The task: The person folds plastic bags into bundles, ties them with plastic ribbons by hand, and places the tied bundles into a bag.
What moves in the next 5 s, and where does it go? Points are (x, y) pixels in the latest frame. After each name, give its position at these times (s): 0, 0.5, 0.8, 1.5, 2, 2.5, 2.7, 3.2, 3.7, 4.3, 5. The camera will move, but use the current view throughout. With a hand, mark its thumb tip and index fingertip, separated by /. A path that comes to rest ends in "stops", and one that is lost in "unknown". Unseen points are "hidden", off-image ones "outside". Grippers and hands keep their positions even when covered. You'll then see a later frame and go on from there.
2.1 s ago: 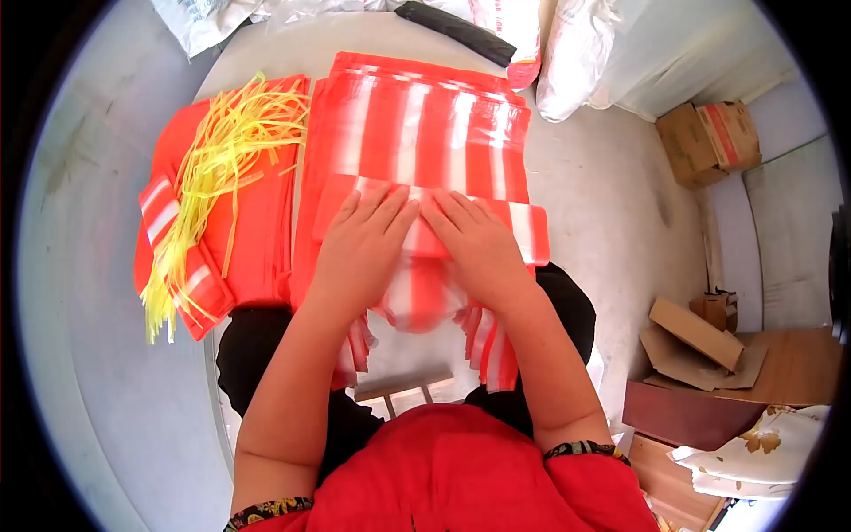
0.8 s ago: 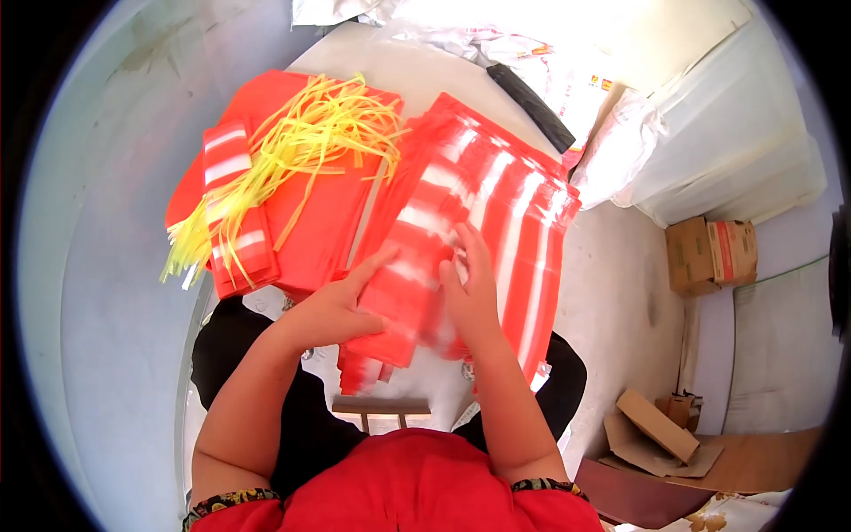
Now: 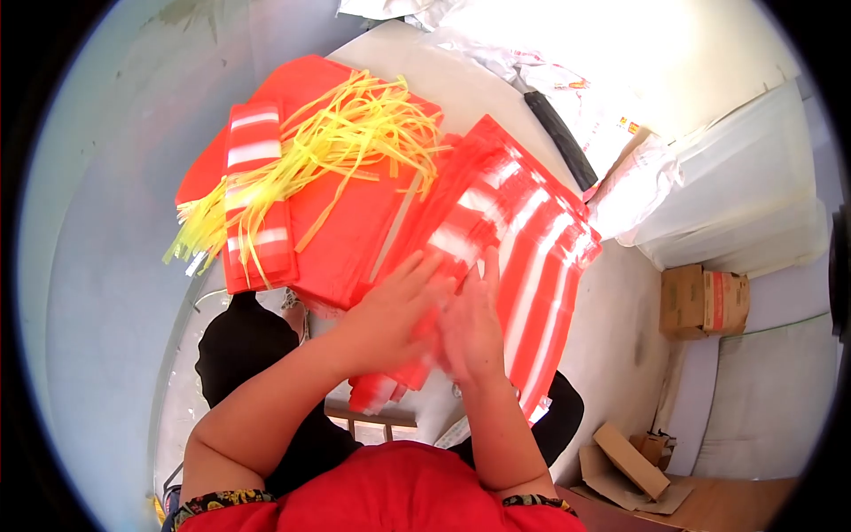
folded bundle of red-and-white striped plastic bags: (441, 273) (443, 265) (445, 268) (442, 282) (443, 279) (438, 282) (441, 287) (462, 303) (464, 298) (453, 298) (445, 295)
yellow plastic ribbon: (339, 193) (339, 193) (339, 193) (339, 193) (339, 193) (339, 193) (339, 193) (337, 196) (439, 230) (421, 256) (492, 319)
left hand: (425, 340)/(449, 279) (414, 337)/(448, 288) (417, 340)/(447, 290) (420, 316)/(419, 242) (416, 296)/(416, 234) (428, 284)/(420, 229) (432, 282)/(426, 230) (339, 257)/(323, 241) (404, 274)/(422, 306) (440, 292)/(440, 255) (421, 284)/(416, 254)
right hand: (481, 273)/(489, 249) (494, 213)/(501, 194) (494, 243)/(498, 204) (450, 281)/(491, 241) (452, 274)/(498, 234) (450, 285)/(501, 243) (437, 302)/(488, 255) (472, 306)/(512, 265) (471, 300)/(457, 278) (482, 308)/(473, 304) (540, 327)/(523, 330)

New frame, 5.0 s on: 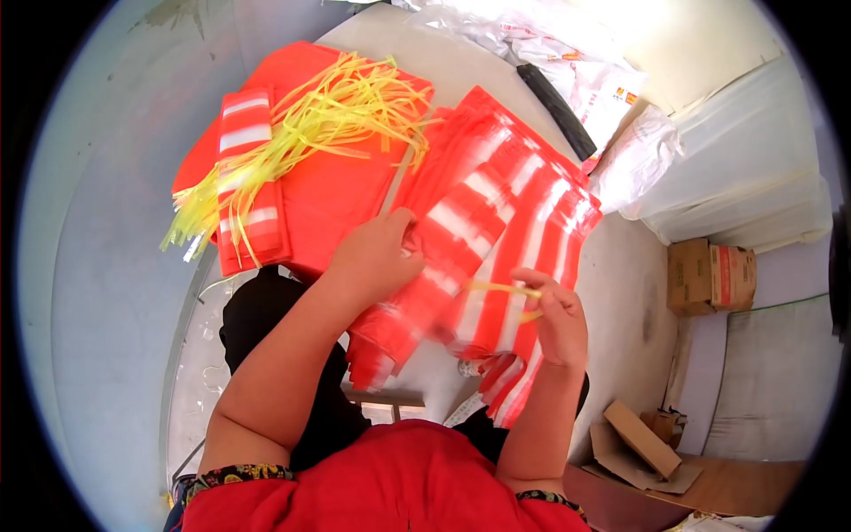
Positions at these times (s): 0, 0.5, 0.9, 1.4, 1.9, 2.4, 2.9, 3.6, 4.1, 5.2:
yellow plastic ribbon: (489, 286) (448, 216) (427, 231) (446, 246) (441, 248) (437, 256) (443, 261) (423, 257) (422, 249) (440, 258)
left hand: (414, 253)/(408, 223) (412, 271)/(403, 248) (366, 241)/(370, 233) (438, 254)/(448, 239) (419, 253)/(414, 251) (420, 258)/(417, 255) (419, 253)/(417, 259) (397, 249)/(380, 249) (416, 253)/(409, 261) (417, 257)/(419, 249)
right hand: (539, 292)/(521, 296) (445, 252)/(444, 224) (433, 258)/(432, 232) (425, 258)/(421, 249) (436, 260)/(441, 244) (444, 262)/(440, 252) (432, 265)/(435, 252) (435, 259)/(438, 259) (424, 258)/(424, 254) (433, 257)/(432, 242)

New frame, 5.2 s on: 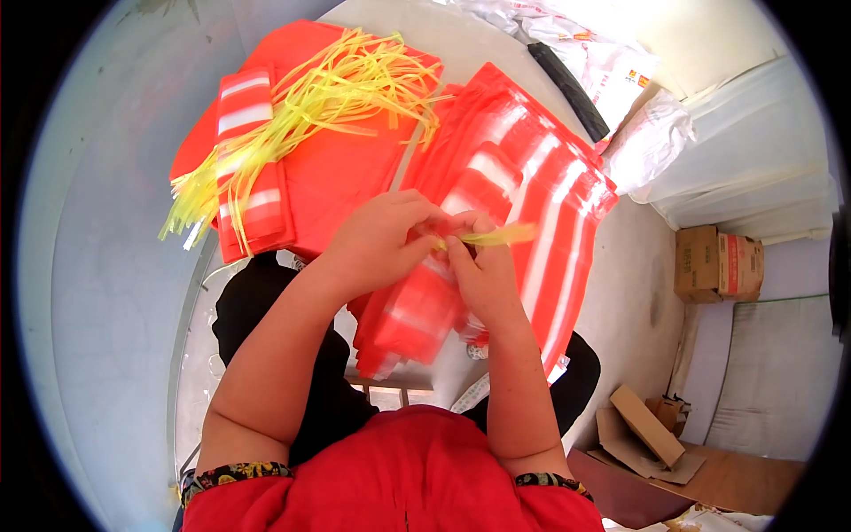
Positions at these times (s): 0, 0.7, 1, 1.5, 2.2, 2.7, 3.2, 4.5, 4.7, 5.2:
folded bundle of red-and-white striped plastic bags: (445, 250) (448, 250) (448, 250) (447, 251) (451, 253) (438, 250) (482, 240) (493, 272) stops
yellow plastic ribbon: (455, 241) (450, 235) (446, 240) (440, 244) (443, 251) (441, 235) (479, 250) (489, 273) (489, 270) (495, 273)
left hand: (430, 239)/(432, 231) (433, 241)/(427, 242) (428, 250)/(424, 248) (435, 230)/(428, 237) (419, 205)/(410, 198) (425, 233)/(430, 225) (479, 250)/(460, 201) (511, 290)/(492, 229) (507, 284)/(485, 227) (500, 279)/(487, 234)
right hand: (447, 240)/(445, 223) (443, 249)/(445, 217) (449, 248)/(445, 226) (445, 256)/(443, 244) (471, 272)/(482, 242) (518, 273)/(529, 208) (473, 310)/(493, 264) (523, 270)/(523, 248) (525, 269)/(525, 248) (519, 285)/(530, 257)

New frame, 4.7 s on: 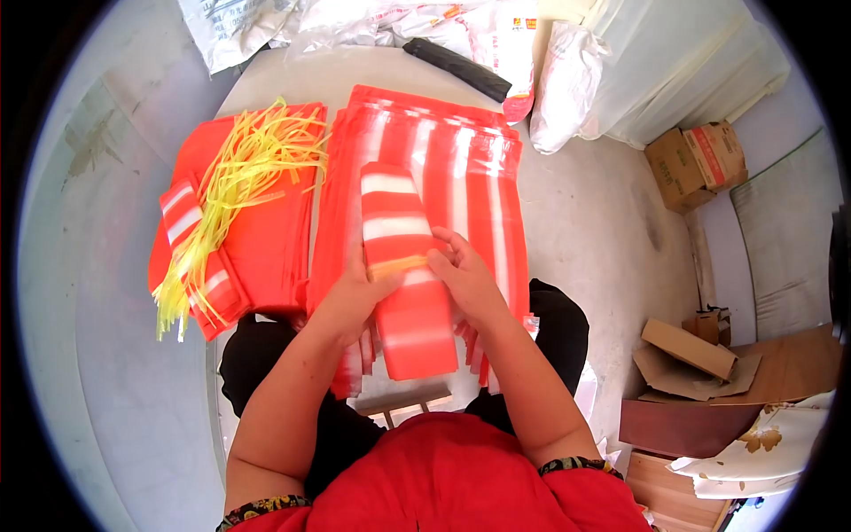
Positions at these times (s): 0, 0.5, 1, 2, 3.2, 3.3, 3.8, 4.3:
folded bundle of red-and-white striped plastic bags: (403, 263) (407, 267) (424, 274) (632, 327) (539, 405) stops
yellow plastic ribbon: (399, 266) (406, 267) (425, 273) (613, 326) (528, 411) stops
left hand: (405, 273)/(380, 231) (400, 270)/(387, 236) (402, 266)/(388, 246) (385, 258)/(379, 212) (379, 254)/(381, 218) stops
right hand: (428, 252)/(432, 232) (425, 269)/(440, 238) (434, 286)/(445, 245) (625, 334)/(617, 306) (532, 417)/(538, 414) (532, 418)/(536, 414) (514, 428)/(523, 423) (513, 421)/(528, 422)

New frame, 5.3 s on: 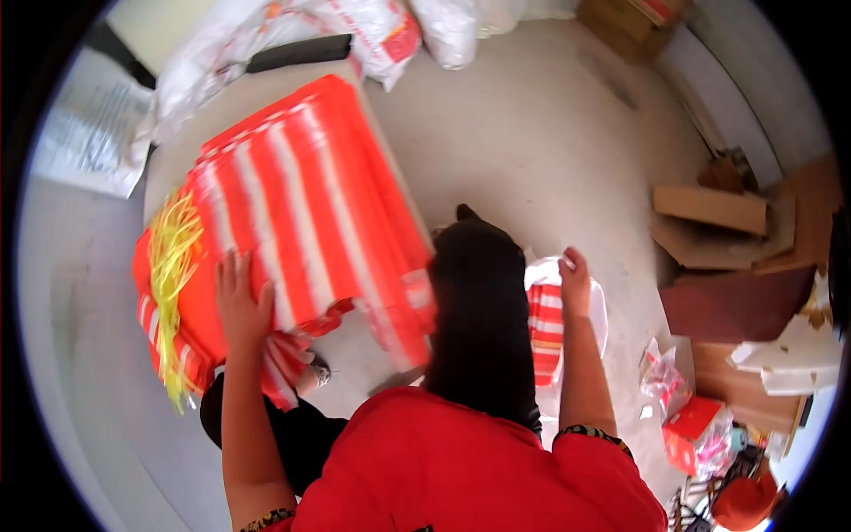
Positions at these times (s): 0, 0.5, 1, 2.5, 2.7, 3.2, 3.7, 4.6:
batch of flat red-and-white striped plastic bags: (298, 209) (298, 209) (298, 209) (286, 217) (281, 214) (280, 218) (276, 209) (276, 240)
left hand: (265, 284)/(246, 253) (261, 286)/(239, 254) (247, 282)/(228, 253) (273, 320)/(273, 293) (263, 323)/(259, 295) (264, 318)/(265, 303) (197, 300)/(203, 284) (229, 347)/(235, 323)
right hand: (561, 259)/(568, 249) (307, 271)/(287, 237) (329, 295)/(294, 272) (308, 292)/(288, 284) (293, 284)/(284, 279) (280, 303)/(264, 286) (267, 258)/(273, 263) (251, 349)/(222, 343)

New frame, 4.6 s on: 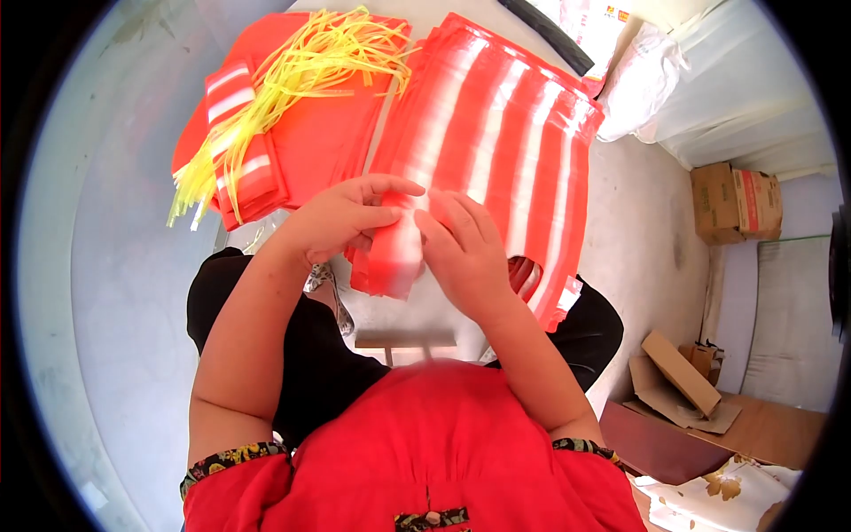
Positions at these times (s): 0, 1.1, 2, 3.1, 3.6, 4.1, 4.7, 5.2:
batch of flat red-and-white striped plastic bags: (485, 160) (499, 147) (507, 148) (517, 154) (521, 160) (518, 149) stops
left hand: (397, 215)/(414, 196) (451, 203)/(447, 183) (466, 231)/(484, 225) (476, 214)/(488, 215) (460, 234)/(484, 229) (462, 242)/(486, 235) (459, 244)/(485, 237) (469, 244)/(481, 241)
right hand: (429, 239)/(420, 210) (502, 221)/(504, 207) (508, 258)/(505, 249) (588, 236)/(593, 220) (568, 305)/(587, 266) (553, 254)/(543, 225) (531, 230)/(522, 204) (505, 222)/(511, 190)

